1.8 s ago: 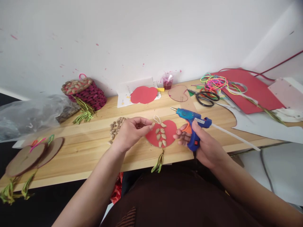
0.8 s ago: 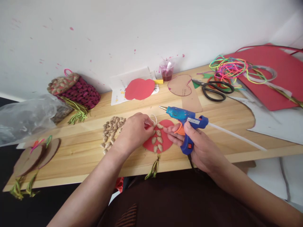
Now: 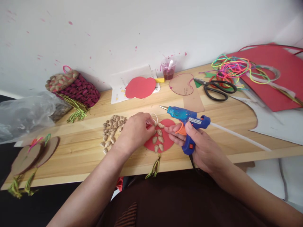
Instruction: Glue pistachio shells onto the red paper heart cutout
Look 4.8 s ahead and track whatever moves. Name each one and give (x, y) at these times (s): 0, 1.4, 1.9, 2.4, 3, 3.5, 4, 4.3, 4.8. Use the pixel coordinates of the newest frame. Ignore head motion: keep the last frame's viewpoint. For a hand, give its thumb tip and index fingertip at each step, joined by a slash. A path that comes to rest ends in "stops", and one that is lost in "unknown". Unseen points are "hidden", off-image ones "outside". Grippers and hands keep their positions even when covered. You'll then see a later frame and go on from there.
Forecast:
blue hot glue gun: (189, 119) (188, 119) (188, 117) (188, 117) (188, 116) (187, 117) (187, 117) (187, 118) (177, 114)
left hand: (151, 126)/(153, 126) (152, 124)/(155, 125) (151, 122)/(154, 120) (158, 124)/(162, 124) (156, 123)/(161, 118) (152, 124)/(159, 121) (152, 123)/(155, 123) (143, 125)/(154, 123) (142, 136)/(153, 121)
right hand: (186, 121)/(178, 129) (184, 122)/(178, 129) (185, 119)/(177, 128) (186, 118)/(177, 127) (184, 118)/(177, 127) (184, 117)/(175, 126) (183, 118)/(177, 128) (185, 117)/(178, 128) (174, 116)/(165, 125)

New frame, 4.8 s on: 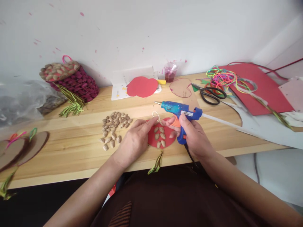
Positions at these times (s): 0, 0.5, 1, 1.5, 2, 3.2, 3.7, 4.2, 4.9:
blue hot glue gun: (182, 112) (176, 111) (175, 110) (179, 112) (177, 110) (185, 109) (187, 108) (186, 106) (196, 114)
left hand: (146, 132)/(158, 118) (144, 132)/(156, 123) (145, 132)/(156, 124) (146, 129)/(153, 118) (147, 130)/(157, 122) (153, 131)/(162, 124) (153, 133)/(163, 124) (151, 130)/(162, 119) (154, 128)/(160, 123)
right hand: (180, 113)/(170, 122) (171, 113)/(167, 123) (170, 112)/(166, 121) (176, 112)/(170, 121) (172, 112)/(167, 120) (182, 108)/(176, 117) (185, 107)/(177, 116) (185, 106)/(178, 116) (195, 113)/(185, 123)

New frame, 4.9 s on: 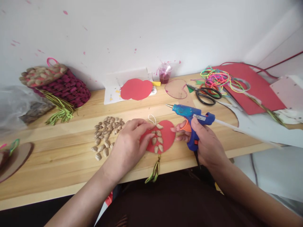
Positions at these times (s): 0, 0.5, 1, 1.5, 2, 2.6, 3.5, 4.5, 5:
blue hot glue gun: (193, 117) (192, 117) (191, 117) (190, 117) (180, 109) (208, 132) (217, 148) (198, 143) (196, 142)
red paper heart with loop and tassel: (158, 137) (158, 137) (158, 137) (158, 137) (158, 138) (162, 133) (163, 133) (161, 132) (161, 132)
pistachio shell: hidden hidden hidden (154, 124) (162, 132) (174, 142) (174, 142) (166, 138) (166, 139)
left hand: (150, 134)/(156, 127) (156, 129)/(157, 125) (155, 126)/(157, 124) (151, 126)/(155, 121) (160, 151)/(157, 129) (144, 133)/(150, 107) (161, 148)/(167, 139) (161, 136)/(159, 136) (161, 135)/(160, 137)
right hand: (192, 117)/(182, 126) (191, 117)/(183, 125) (190, 117)/(182, 125) (189, 117)/(182, 127) (176, 108)/(169, 117) (207, 130)/(195, 141) (216, 152)/(206, 159) (194, 147)/(190, 159) (192, 146)/(191, 158)

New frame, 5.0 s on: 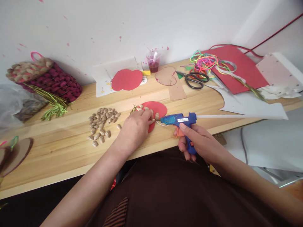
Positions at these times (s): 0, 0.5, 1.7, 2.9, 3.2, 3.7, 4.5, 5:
blue hot glue gun: (182, 121) (181, 121) (181, 120) (181, 121) (181, 121) (188, 120) (193, 118) (195, 117)
left hand: (151, 120)/(151, 121) (150, 120)/(151, 122) (151, 120)/(151, 122) (153, 119)/(153, 123) (151, 121)/(153, 122) (142, 127)/(151, 118) (145, 129)/(154, 119) (146, 128)/(153, 120)
right hand: (178, 125)/(179, 136) (177, 124)/(177, 135) (176, 124)/(178, 138) (177, 124)/(177, 137) (177, 124)/(177, 138) (184, 122)/(184, 137) (190, 120)/(184, 131) (194, 117)/(186, 128)

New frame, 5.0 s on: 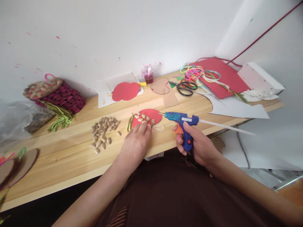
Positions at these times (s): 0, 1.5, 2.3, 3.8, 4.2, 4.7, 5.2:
blue hot glue gun: (184, 120) (161, 107) (184, 108) (173, 102) (180, 108) (179, 106) (175, 103)
left hand: (144, 133)/(150, 125) (143, 133)/(150, 126) (140, 134)/(139, 124) (140, 139)/(141, 124) (154, 165)/(148, 162) (136, 140)/(141, 135) (132, 130)/(143, 121)
right hand: (183, 121)/(177, 131) (155, 109)/(155, 114) (179, 107)/(176, 114) (170, 102)/(166, 109) (178, 105)/(173, 115) (176, 105)/(171, 113) (172, 101)/(169, 110)

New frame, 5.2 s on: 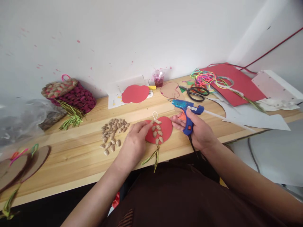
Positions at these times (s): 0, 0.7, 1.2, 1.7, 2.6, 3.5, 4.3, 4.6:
left hand: (143, 134)/(154, 125) (154, 134)/(159, 122) (156, 134)/(157, 125) (156, 136)/(157, 125) (158, 133)/(156, 125) (157, 135)/(158, 128) (155, 133)/(157, 126) (155, 131)/(157, 126)

